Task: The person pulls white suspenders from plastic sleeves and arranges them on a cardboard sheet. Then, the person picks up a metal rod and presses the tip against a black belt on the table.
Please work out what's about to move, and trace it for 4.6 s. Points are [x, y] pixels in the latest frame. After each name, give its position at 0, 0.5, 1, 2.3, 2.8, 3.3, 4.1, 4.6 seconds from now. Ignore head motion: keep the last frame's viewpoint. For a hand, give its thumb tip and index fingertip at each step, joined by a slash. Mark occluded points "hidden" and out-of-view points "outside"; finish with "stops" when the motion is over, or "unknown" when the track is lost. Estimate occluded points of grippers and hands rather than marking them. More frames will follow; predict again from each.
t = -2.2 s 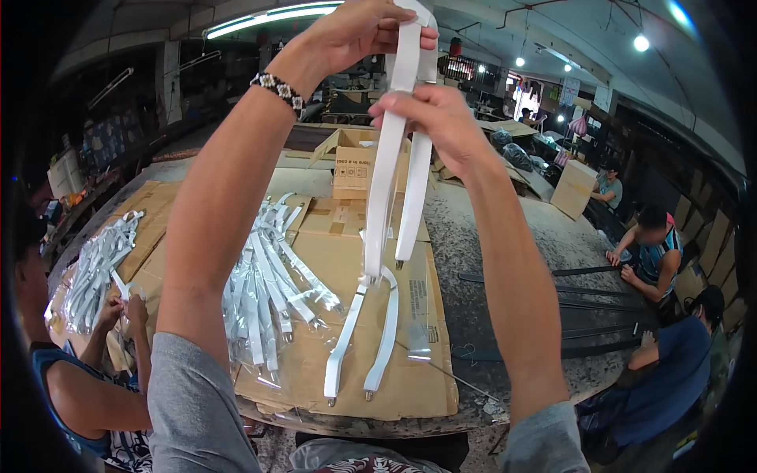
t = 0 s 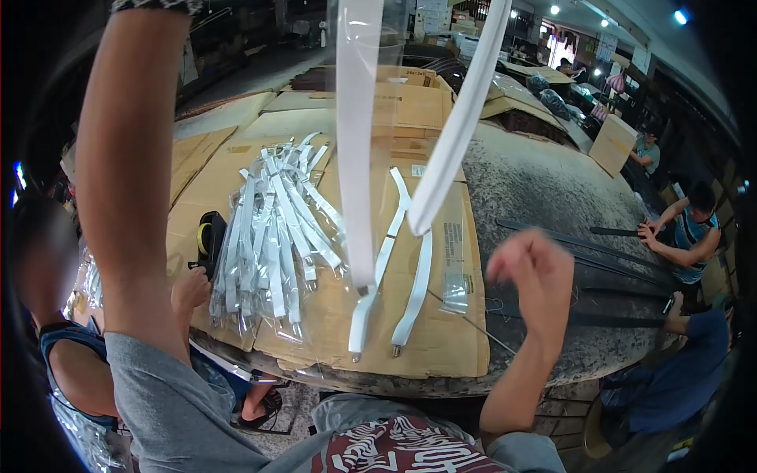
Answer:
white Y-shaped suspenders: hidden [468, 139] [406, 230] [387, 252] [387, 256] [378, 250] [386, 255] [392, 252]
clear plastic sleeve: hidden [338, 176] [351, 243] [341, 262] stops
clear plastic sleeve: [454, 270] [454, 270] [454, 270] [455, 250] [479, 220] [399, 316] [401, 335] [404, 332]

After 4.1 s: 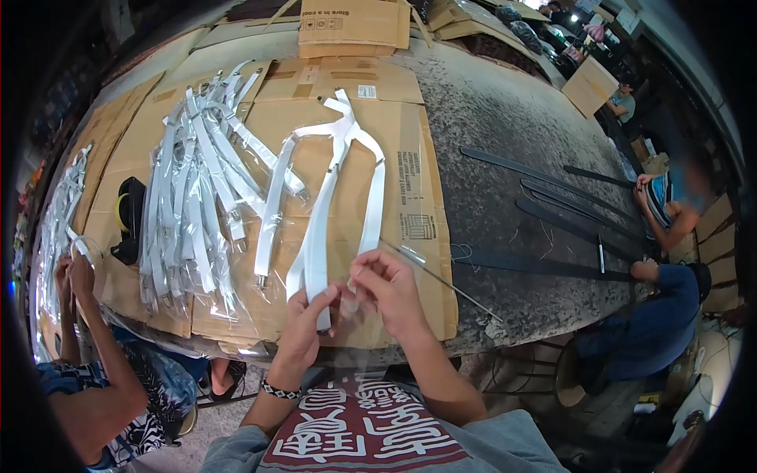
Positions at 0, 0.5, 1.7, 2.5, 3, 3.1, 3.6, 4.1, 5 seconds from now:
white Y-shaped suspenders: [321, 203] [328, 200] [331, 193] [318, 199] [326, 203] [335, 196] [363, 188] [342, 182] [325, 191]
clear plastic sleeve: [349, 307] [355, 304] [373, 326] [340, 343] [340, 346] [351, 341] [370, 345] [365, 344] [350, 349]
left hand: [335, 289]/[340, 287] [347, 291]/[349, 289] [297, 269]/[321, 269] [330, 266]/[341, 240] [343, 281]/[350, 255] [341, 278]/[346, 253] [355, 297]/[350, 253] [340, 255]/[334, 219] [351, 269]/[350, 231]
right hand: [358, 266]/[355, 266] [360, 285]/[360, 297] [373, 288]/[368, 299] [345, 322]/[348, 319] [342, 329]/[347, 321] [342, 328]/[344, 322] [360, 317]/[357, 323] [358, 320]/[354, 323] [353, 326]/[353, 321]

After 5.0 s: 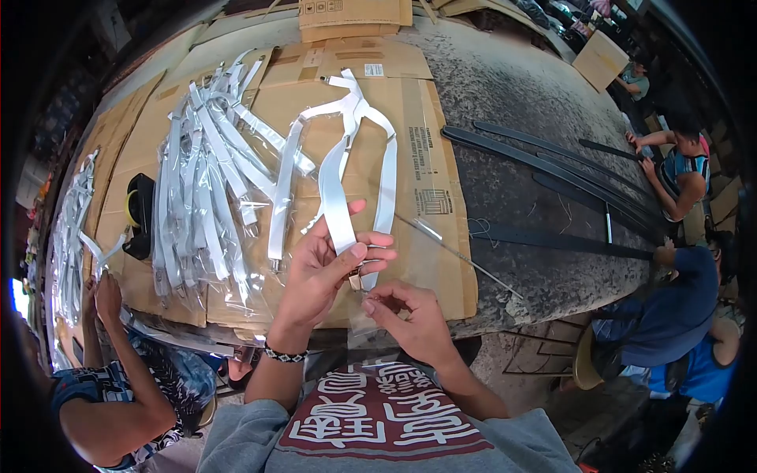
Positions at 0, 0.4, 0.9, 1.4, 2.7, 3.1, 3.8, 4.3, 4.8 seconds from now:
white Y-shaped suspenders: [332, 166] [337, 175] [343, 173] [373, 172] [344, 184] [347, 170] outside hidden hidden
clear plastic sleeve: [280, 199] [280, 199] [280, 199] [280, 199] [280, 199] [299, 197] [225, 77] hidden hidden
clear plastic sleeve: [364, 329] [364, 331] [368, 327] [366, 326] [388, 340] [380, 320] [404, 362] [525, 342] [519, 257]
left hand: [364, 245]/[361, 205] [374, 253]/[371, 211] [376, 256]/[373, 215] [358, 242]/[369, 229] [338, 122]/[326, 112] [321, 68]/[320, 73] unknown
right hand: [368, 305]/[369, 300] [366, 309]/[369, 306] [365, 308]/[363, 303] [373, 297]/[371, 297] [376, 270]/[370, 278] [377, 278]/[372, 284] [395, 322]/[363, 294] unknown

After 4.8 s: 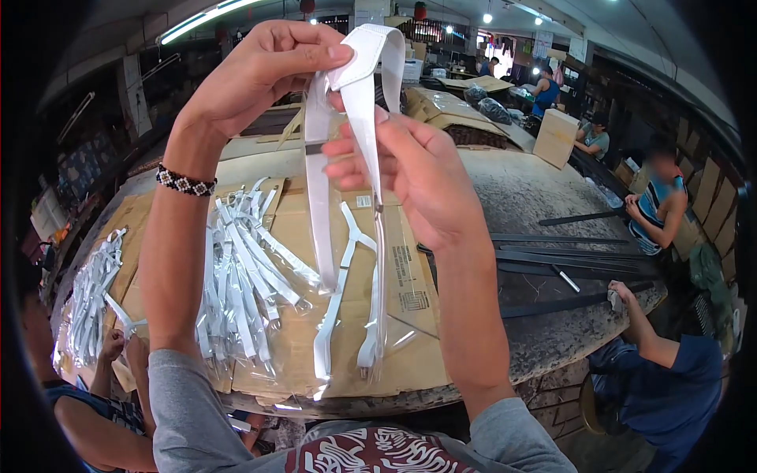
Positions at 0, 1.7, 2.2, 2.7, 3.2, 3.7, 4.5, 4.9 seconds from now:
white Y-shaped suspenders: [358, 166] hidden hidden [209, 189] [129, 269] [198, 241] [231, 286] [231, 286]
clear plastic sleeve: [319, 207] hidden hidden [120, 273] [95, 337] [190, 251] [214, 300] hidden
clear plastic sleeve: [377, 266] hidden hidden [257, 211] [179, 284] [223, 277] [244, 305] hidden
clear plastic sleeve: hidden [398, 311] [398, 311] [398, 311] [398, 311] [398, 311] [394, 268] [400, 245]

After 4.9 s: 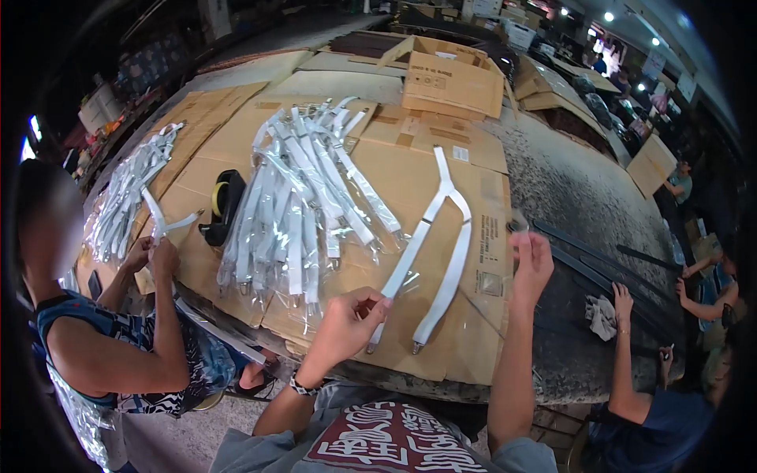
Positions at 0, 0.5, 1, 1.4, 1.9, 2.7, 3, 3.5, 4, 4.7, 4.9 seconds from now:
clear plastic sleeve: [518, 231] [410, 307] [420, 357] [444, 352] [420, 372] [407, 378] [401, 380] [403, 369] [410, 364] [418, 368] [417, 373]
left hand: [389, 303]/[384, 307] [409, 298]/[416, 288] [422, 346]/[431, 320] [424, 365]/[426, 347] [425, 342]/[425, 341] [420, 346]/[413, 352] [412, 343]/[406, 348] [404, 339]/[404, 339] [404, 336]/[406, 332] [388, 328]/[376, 328] [389, 316]/[388, 316]
right hand: [525, 236]/[521, 238] [403, 369]/[405, 360] [444, 338]/[429, 334] [470, 320]/[463, 316] [433, 349]/[438, 338] [431, 341]/[432, 348] [422, 334]/[422, 347] [418, 335]/[418, 336] [414, 342]/[415, 338] [424, 348]/[426, 346] [423, 353]/[425, 349]

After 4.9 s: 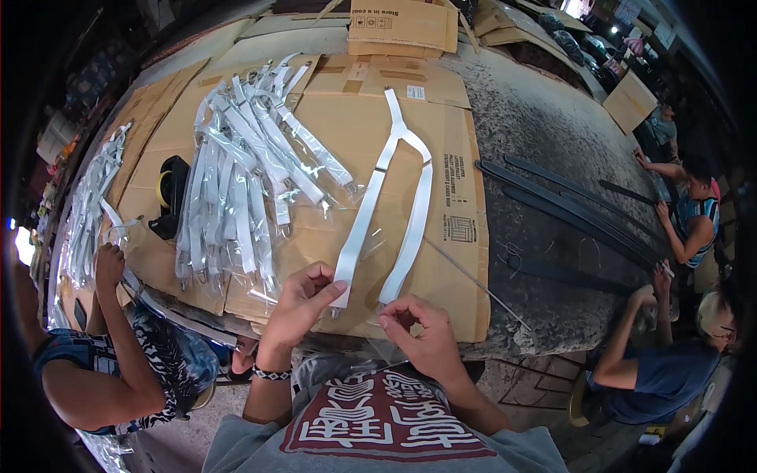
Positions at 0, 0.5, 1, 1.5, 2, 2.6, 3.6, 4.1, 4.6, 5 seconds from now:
white Y-shaped suspenders: [396, 192] [396, 195] [395, 194] [400, 194] [400, 195] [402, 196] [390, 225] [382, 114] [416, 100] [427, 92]
clear plastic sleeve: [380, 345] [382, 349] [379, 352] [377, 356] [377, 350] [381, 355] [411, 403] [373, 355] [361, 350] [375, 321]
left hand: [342, 282]/[342, 283] [329, 296]/[323, 292] [341, 272]/[331, 231] [369, 279]/[346, 227] [380, 290]/[358, 235] [369, 275]/[358, 244] [367, 132]/[381, 138] outside unknown
right hand: [385, 321]/[386, 317] [385, 327]/[387, 323] [383, 330]/[385, 325] [382, 332]/[384, 327] [383, 323]/[383, 319] [382, 321]/[378, 315] [423, 391]/[420, 381] [378, 346]/[373, 332] [372, 343]/[368, 327] [385, 296]/[382, 280]

